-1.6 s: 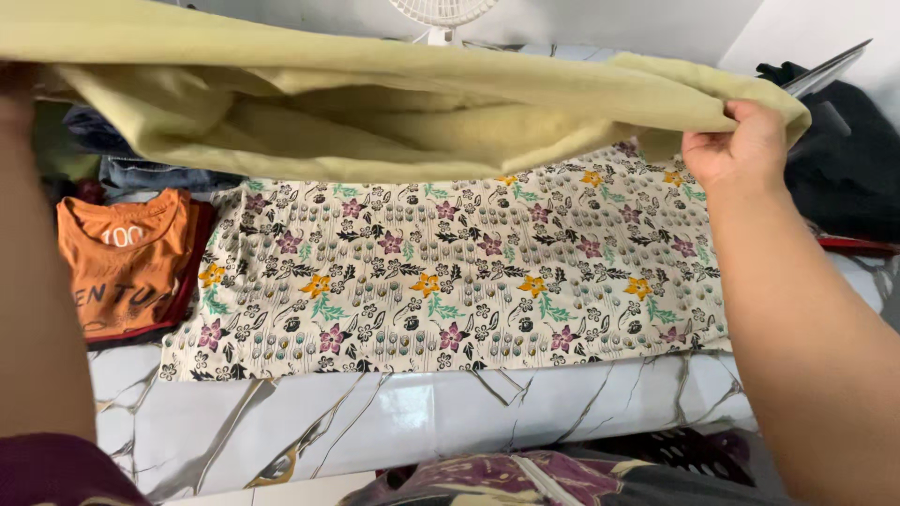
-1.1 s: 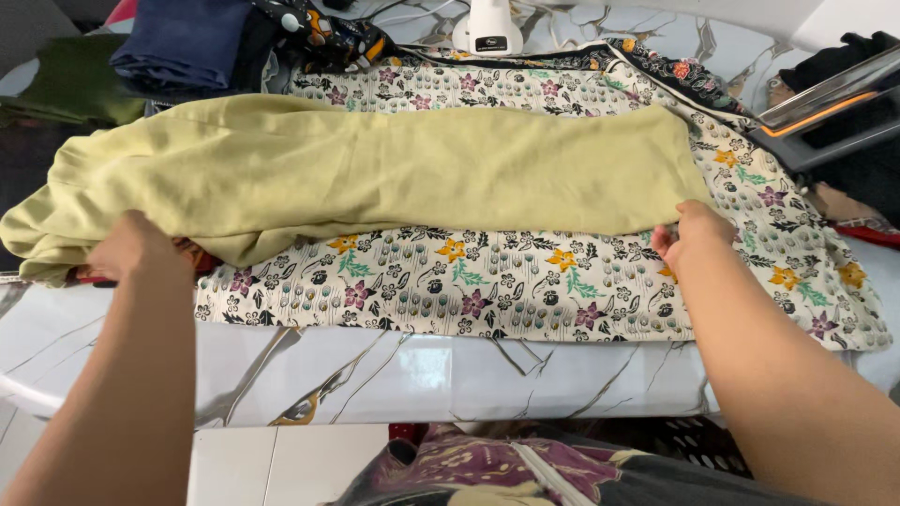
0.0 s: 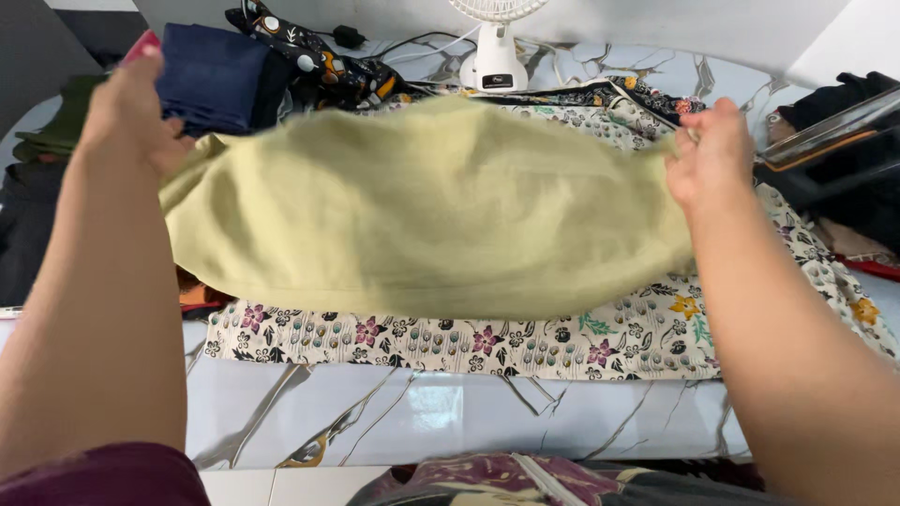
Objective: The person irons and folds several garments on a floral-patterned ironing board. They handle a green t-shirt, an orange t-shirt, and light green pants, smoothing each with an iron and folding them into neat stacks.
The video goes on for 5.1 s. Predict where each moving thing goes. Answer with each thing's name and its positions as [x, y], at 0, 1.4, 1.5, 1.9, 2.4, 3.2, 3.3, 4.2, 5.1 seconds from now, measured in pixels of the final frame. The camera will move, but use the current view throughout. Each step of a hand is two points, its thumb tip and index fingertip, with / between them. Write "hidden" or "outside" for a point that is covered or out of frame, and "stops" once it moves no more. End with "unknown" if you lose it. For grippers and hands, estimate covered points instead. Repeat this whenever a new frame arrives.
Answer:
light green pants: [422, 208] [327, 215] [324, 212] [291, 206] [322, 193] [297, 215] [307, 213] [295, 221] [306, 225]
left hand: [149, 72]/[140, 89] [43, 224]/[5, 262] [36, 227]/outside outside [124, 210]/[220, 220] outside/[17, 265] [10, 253]/[46, 252] outside [142, 196]/[127, 166]
right hand: [698, 121]/[707, 102] [453, 176]/[445, 165] [423, 179]/[417, 167] [256, 251]/[253, 199] [241, 172]/[239, 164] [239, 244]/[249, 237] [245, 251]/[254, 239] [222, 263]/[231, 255] [575, 174]/[586, 162]

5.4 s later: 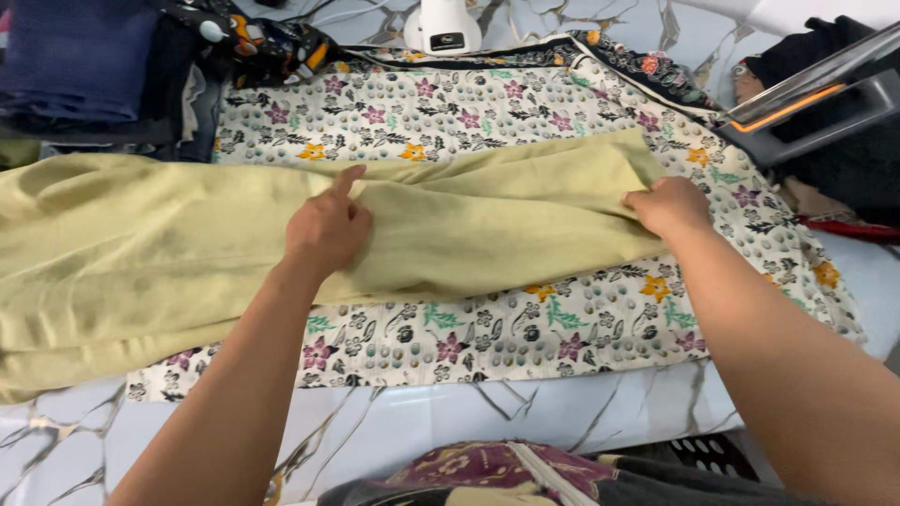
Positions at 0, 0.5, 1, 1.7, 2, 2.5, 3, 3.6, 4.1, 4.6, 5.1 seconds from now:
light green pants: [316, 239] [324, 218] [343, 212] [357, 224] [370, 223] [369, 241] [347, 247] [334, 200] [345, 214] [364, 236] [381, 225]
left hand: [359, 209]/[357, 173] [279, 84]/[253, 70] [465, 252]/[448, 215] [466, 271]/[474, 255] [471, 265]/[474, 249] [500, 285]/[488, 278] [237, 299]/[186, 290] [59, 307]/[81, 302] [245, 232]/[216, 227] [305, 237]/[230, 221] [530, 225]/[507, 184]
right hand: [626, 196]/[653, 195] [669, 58]/[654, 34] [664, 172]/[674, 180] [718, 215]/[709, 215] [700, 171]/[688, 159] [722, 196]/[722, 214] [678, 194]/[670, 203] [702, 94]/[701, 105] [678, 167]/[685, 163] [685, 193]/[697, 197] [692, 190]/[680, 154]

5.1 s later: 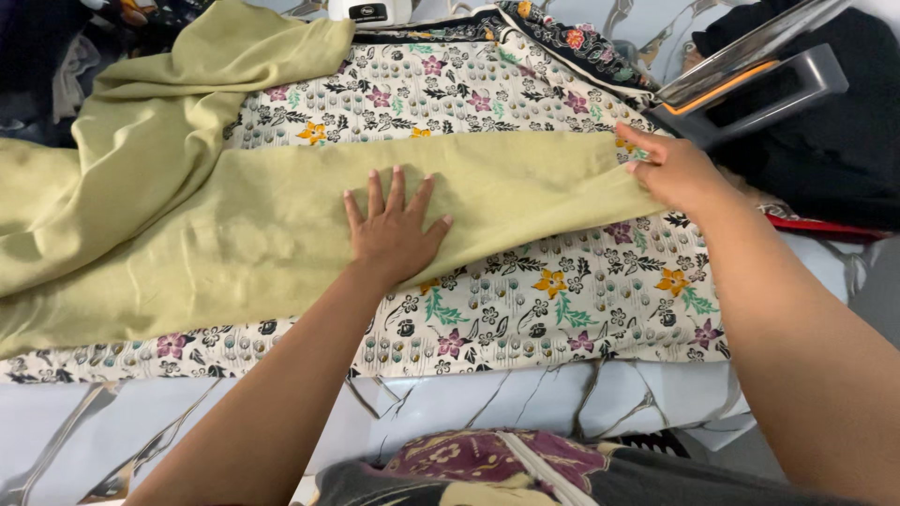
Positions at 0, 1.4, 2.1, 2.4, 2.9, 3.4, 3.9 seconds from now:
light green pants: [253, 225] [272, 205] [275, 216] [275, 216] [275, 216] [220, 251] [161, 257]
gray and orange clothes iron: [742, 87] [742, 87] [742, 87] [749, 84] [744, 55] [474, 236] [508, 234]
left hand: [449, 220]/[429, 175] [560, 241]/[557, 236] [502, 204]/[489, 159] [501, 203]/[488, 158] [410, 153]/[433, 164] [302, 272]/[335, 296] [180, 299]/[230, 288]
right hand: [630, 181]/[620, 142] [609, 131]/[605, 102] [676, 147]/[712, 138] [743, 117]/[786, 122] [743, 34]/[764, 24] [477, 198]/[486, 185] [523, 186]/[553, 177]

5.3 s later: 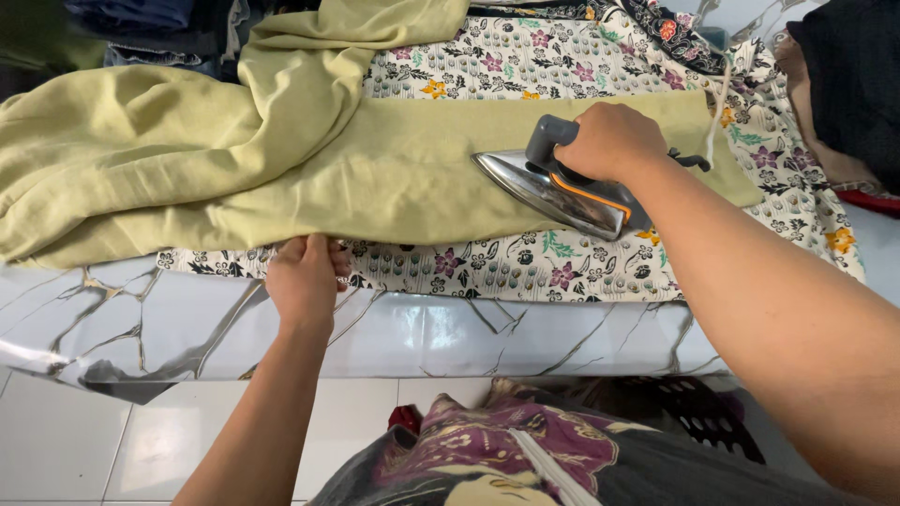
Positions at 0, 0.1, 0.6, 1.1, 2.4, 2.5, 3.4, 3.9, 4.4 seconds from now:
light green pants: [330, 169] [328, 171] [326, 173] [326, 176] [326, 176] [326, 176] [326, 176] [326, 176] [272, 181]
gray and orange clothes iron: [570, 186] [567, 184] [568, 182] [468, 184] [646, 136] [700, 139] [598, 149] [707, 137] [417, 148]
left hand: [319, 232]/[336, 248] [321, 250]/[339, 268] [273, 241]/[288, 250] [318, 189]/[318, 182] [304, 150]/[283, 125] [309, 151]/[281, 127] [421, 125]/[395, 105] [430, 149]/[407, 119] [185, 126]/[166, 88]
right hand: [564, 157]/[575, 149] [562, 158]/[573, 148] [561, 156]/[580, 149] [487, 156]/[499, 150] [647, 116]/[677, 113] [706, 117]/[743, 114] [599, 136]/[610, 137] [716, 120]/[733, 125] [431, 135]/[443, 128]

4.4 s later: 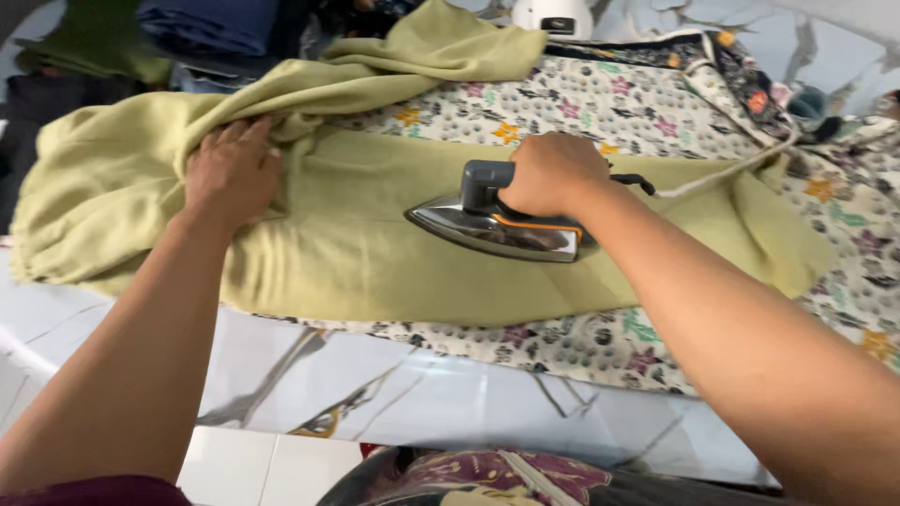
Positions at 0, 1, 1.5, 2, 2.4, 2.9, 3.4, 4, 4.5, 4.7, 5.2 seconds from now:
light green pants: [345, 211] [327, 197] [330, 187] [348, 188] [346, 212] stops
gray and orange clothes iron: [506, 218] [344, 237] [299, 248] [235, 268] [284, 257] [495, 249] [747, 243] [850, 222] [849, 230] stops
left hand: [277, 157]/[266, 118] [79, 272]/[63, 265] [96, 226]/[86, 224] [73, 256]/[58, 259] outside [289, 180]/[265, 132] [474, 196]/[442, 157] [477, 198]/[447, 158] [472, 195]/[440, 154] [472, 192]/[441, 151] [432, 128]/[426, 107]
right hand: [514, 193]/[526, 185] [370, 222]/[387, 213] [329, 232]/[343, 219] [256, 246]/[269, 236] [312, 229]/[333, 221] [526, 221]/[553, 222] [767, 218]/[801, 221] [874, 193]/outside [807, 107]/[805, 96] outside [861, 162]/outside

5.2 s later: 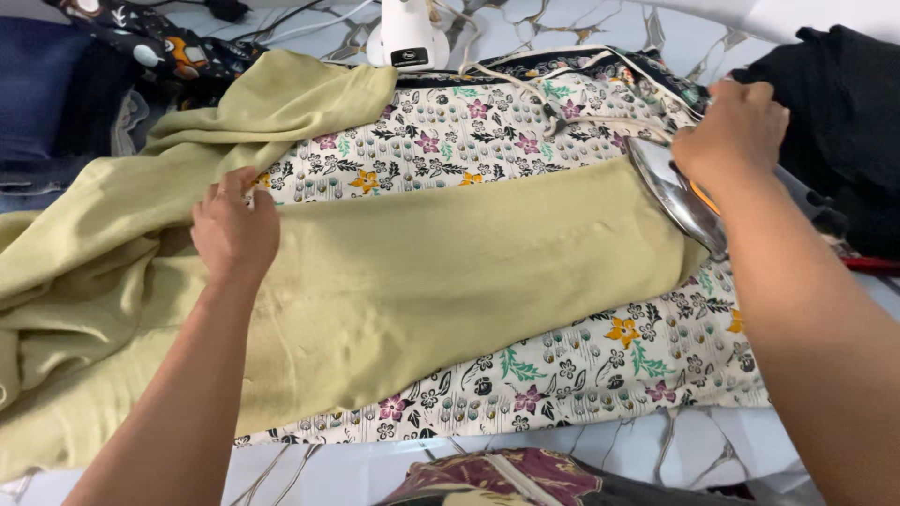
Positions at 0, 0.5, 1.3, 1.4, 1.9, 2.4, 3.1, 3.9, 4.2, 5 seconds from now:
light green pants: [253, 288] [253, 288] [251, 286] [250, 282] [251, 301] [221, 305] [214, 301] [191, 323] [195, 327] [235, 316]
gray and orange clothes iron: [692, 200] [660, 155] [636, 101] stops
left hand: [273, 193]/[261, 172] [426, 237]/[413, 195] [425, 232]/[415, 193] [427, 233]/[416, 194] [427, 243]/[415, 202] [109, 180]/[58, 176] [185, 307]/[194, 293] [258, 336]/[244, 314] [265, 336]/[254, 331] [161, 276]/[122, 302]
right hand: [683, 135]/[706, 98] [673, 132]/[684, 96] [644, 204]/[662, 218] [645, 202]/[664, 213] [638, 239]/[658, 208] [550, 215]/[554, 191] [253, 137]/[301, 112] [503, 202]/[537, 190] [575, 155]/[586, 155] [595, 218]/[618, 225]

